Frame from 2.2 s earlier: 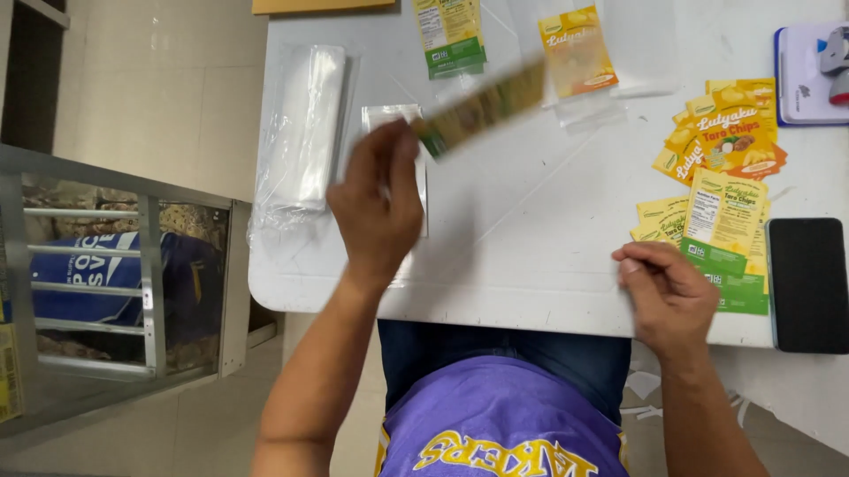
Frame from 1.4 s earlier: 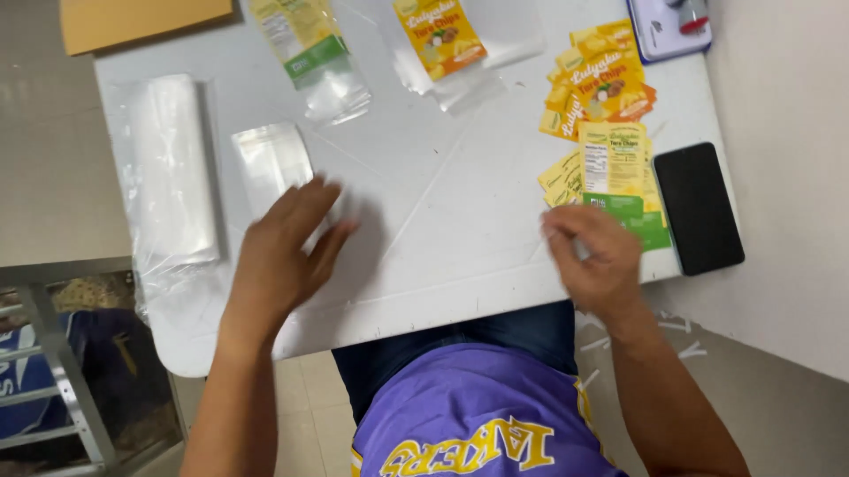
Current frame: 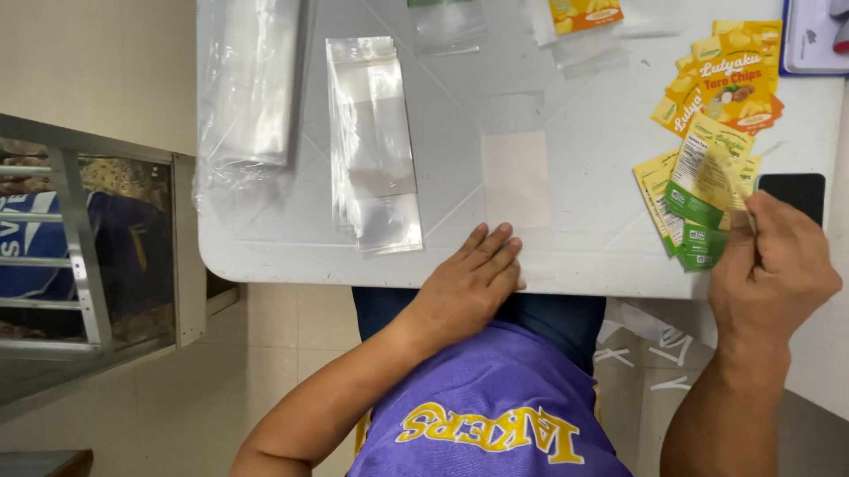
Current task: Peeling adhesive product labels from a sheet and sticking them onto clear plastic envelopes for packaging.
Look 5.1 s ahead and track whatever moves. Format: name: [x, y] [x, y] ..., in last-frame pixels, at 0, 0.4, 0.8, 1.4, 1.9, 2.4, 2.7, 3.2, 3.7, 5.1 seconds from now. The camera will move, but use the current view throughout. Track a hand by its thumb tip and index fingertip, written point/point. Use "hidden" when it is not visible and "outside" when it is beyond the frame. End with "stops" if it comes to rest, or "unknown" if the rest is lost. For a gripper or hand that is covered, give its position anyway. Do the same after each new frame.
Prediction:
yellow-green taro chips label: [707, 170] [516, 217] [503, 216] [509, 241] [510, 238] [511, 231] [511, 231] [514, 230] [531, 183] [537, 231]
left hand: [523, 284]/[516, 266] [520, 220]/[490, 179] [508, 209]/[492, 199] [549, 231]/[524, 227] [553, 235]/[526, 232] [553, 234]/[524, 233] [551, 231]/[523, 233] [556, 231]/[527, 231] [563, 226]/[565, 222] [546, 207]/[535, 197]
right hand: [749, 212]/[752, 197] [519, 277]/[529, 241] [534, 231]/[536, 210] [560, 240]/[575, 216] [560, 241]/[590, 225] [559, 239]/[587, 229] [560, 239]/[587, 228] [563, 236]/[601, 222] [574, 215]/[617, 207] [545, 223]/[538, 218]

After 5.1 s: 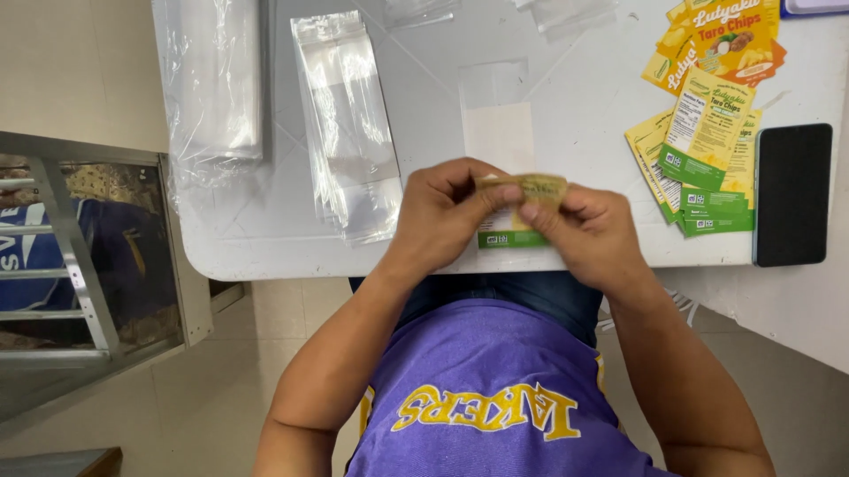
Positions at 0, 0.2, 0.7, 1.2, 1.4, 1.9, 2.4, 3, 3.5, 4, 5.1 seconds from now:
clear plastic bag: [497, 146] [497, 146] [497, 146] [497, 146] [497, 146] [497, 146] [497, 146] [497, 146] [497, 146] [497, 146] [500, 169]
yellow-green taro chips label: [517, 211] [503, 169] [497, 152] [498, 153] [497, 152] [497, 154] [498, 153] [496, 154] [496, 156] [509, 153] [498, 158]
white backing paper: hidden hidden hidden hidden hidden hidden hidden hidden hidden [479, 154] [634, 384]
left hand: [522, 185]/[511, 175] [498, 166]/[487, 127] [477, 160]/[475, 161] [494, 177]/[482, 164] [497, 175]/[488, 145] [494, 178]/[489, 145] [493, 175]/[488, 144] [492, 176]/[487, 147] [485, 174]/[486, 141] [485, 148]/[444, 70] [603, 361]/[621, 347]
right hand: [525, 202]/[518, 197] [518, 177]/[525, 180] [508, 163]/[541, 170] [508, 162]/[541, 170] [508, 163]/[540, 170] [508, 164]/[539, 169] [508, 164]/[540, 169] [506, 139]/[545, 128] [510, 117]/[509, 112] [513, 124]/[501, 118] [481, 183]/[502, 123]

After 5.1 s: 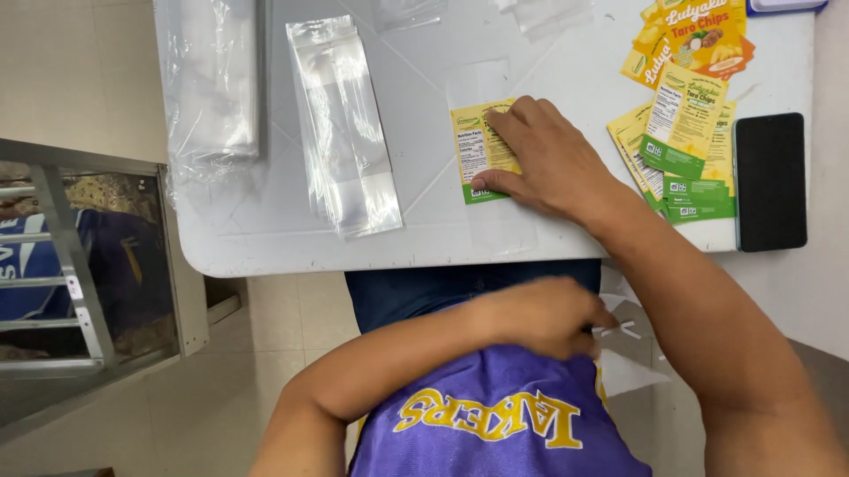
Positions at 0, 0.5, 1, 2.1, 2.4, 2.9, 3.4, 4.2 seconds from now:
clear plastic bag: [488, 156] [508, 194] hidden [405, 10] stops
yellow-green taro chips label: [488, 151] [506, 191] hidden hidden hidden hidden hidden hidden
clear plastic bag: [345, 126] [345, 126] [345, 126] [355, 150] [348, 154] [418, 144] [478, 139] [476, 114]
yellow-green taro chips label: [683, 122] [683, 122] [683, 122] [683, 126] [677, 132] [693, 122] [609, 147] [545, 153]
left hand: [597, 349]/[615, 335] [509, 259]/[510, 237] outside [355, 268]/[375, 232] [374, 274]/[370, 234] [439, 244]/[455, 214] [518, 266]/[497, 210] [495, 205]/[490, 183]
right hand: [472, 175]/[491, 118] [522, 130]/[517, 114] [548, 115]/[538, 105] [634, 177]/[687, 149] [638, 185]/[664, 142] [707, 138]/[707, 135] [622, 159]/[626, 144] [532, 170]/[577, 99]

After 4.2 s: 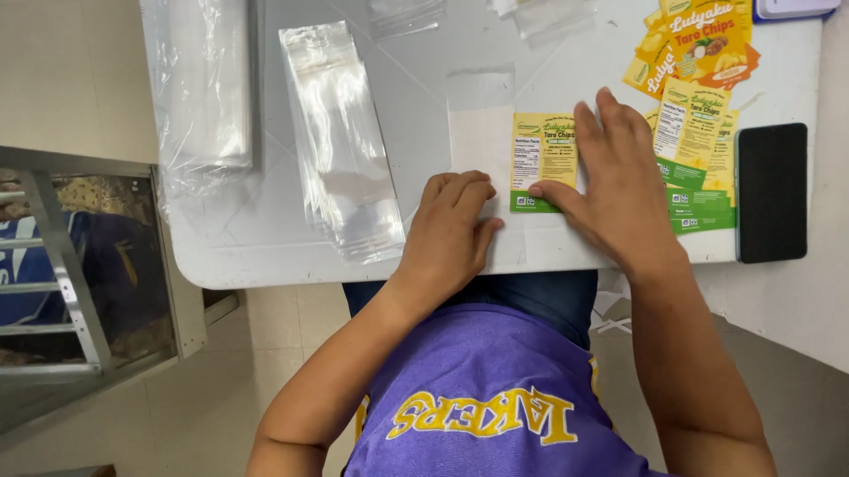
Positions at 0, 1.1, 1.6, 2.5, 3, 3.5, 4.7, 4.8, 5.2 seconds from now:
yellow-green taro chips label: [545, 163] [482, 211] [482, 209] [485, 207] [493, 181] [522, 156] [506, 213] [508, 214] [490, 163]
left hand: [495, 217]/[490, 195] [519, 206]/[486, 214] [521, 213]/[487, 219] [521, 207]/[486, 218] [523, 199]/[492, 184] [528, 206]/[531, 201] [509, 192]/[486, 162] [502, 185]/[497, 175] [479, 160]/[440, 107]
right hand: [532, 182]/[579, 110] [541, 217]/[561, 191] [534, 219]/[563, 202] [534, 213]/[564, 202] [547, 208]/[594, 186] [539, 204]/[558, 198] [515, 218]/[503, 227] [515, 212]/[503, 219] [508, 179]/[518, 178]

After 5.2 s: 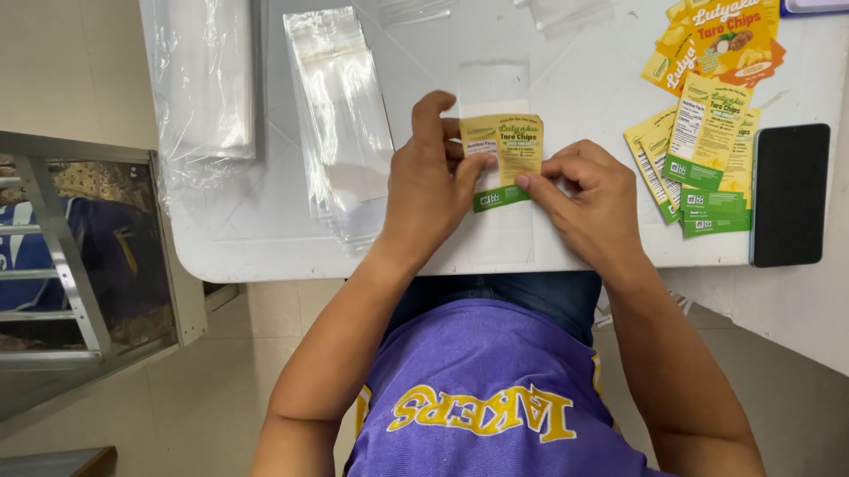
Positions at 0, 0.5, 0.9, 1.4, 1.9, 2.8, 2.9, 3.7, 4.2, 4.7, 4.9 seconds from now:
yellow-green taro chips label: [503, 162] [495, 148] [494, 147] [496, 145] [496, 144] [496, 145] [496, 144] [496, 145] [496, 150] [498, 148] [509, 136]
left hand: [491, 158]/[452, 101] [489, 172]/[479, 144] [491, 168]/[486, 134] [494, 169]/[486, 132] [494, 168]/[486, 130] [493, 168]/[486, 131] [492, 168]/[485, 131] [491, 165]/[484, 133] [481, 168]/[485, 128] [459, 156]/[450, 77] [492, 135]/[445, 53]
right hand: [520, 177]/[530, 176] [519, 172]/[542, 172] [523, 171]/[542, 174] [523, 169]/[542, 172] [522, 170]/[541, 172] [523, 170]/[541, 173] [523, 170]/[541, 173] [524, 146]/[550, 135] [538, 79]/[555, 89] [509, 116]/[504, 104] [508, 118]/[503, 105]

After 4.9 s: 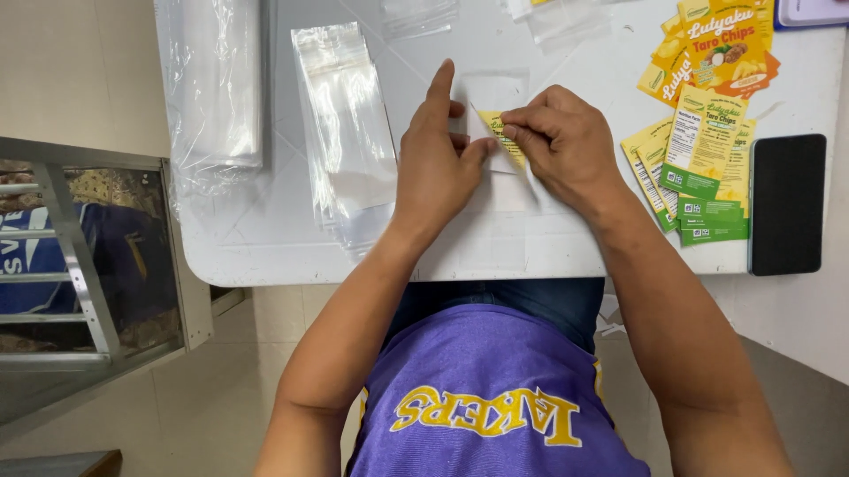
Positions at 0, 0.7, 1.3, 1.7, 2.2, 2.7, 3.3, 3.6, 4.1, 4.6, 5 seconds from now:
clear plastic bag: [499, 166] [486, 161] [482, 167] [485, 165] [481, 65] outside [417, 6] stops
yellow-green taro chips label: [507, 146] [478, 161] [474, 162] [489, 167] [486, 65] outside outside hidden hidden hidden hidden
clear plastic bag: [345, 133] [345, 133] [345, 133] [345, 133] [345, 133] [345, 133] [365, 150] [360, 174] [507, 160] stops
yellow-green taro chips label: [702, 142] [702, 142] [702, 142] [702, 142] [702, 142] [702, 142] [700, 148] [699, 151] [697, 161] [562, 186] [556, 206]
white backing paper: [491, 152] [408, 281] hidden hidden hidden hidden hidden hidden hidden hidden hidden
left hand: [491, 144]/[446, 66] [389, 278]/[376, 263] [596, 383]/[634, 364] [515, 310]/[506, 233] [383, 132]/[398, 106] [457, 1]/outside [395, 292]/[397, 225] [377, 275]/[382, 249] [518, 271]/[519, 241] [530, 239]/[510, 198] [516, 210]/[494, 186]
right hand: [508, 127]/[503, 115] [453, 198]/[504, 127] [440, 204]/[494, 128] [522, 110]/[518, 124] [622, 82]/[566, 91] [590, 94]/[554, 103] [639, 128]/[636, 106] [654, 218]/[704, 161] [663, 204]/[682, 175] [591, 247]/[586, 234] [541, 212]/[570, 177]

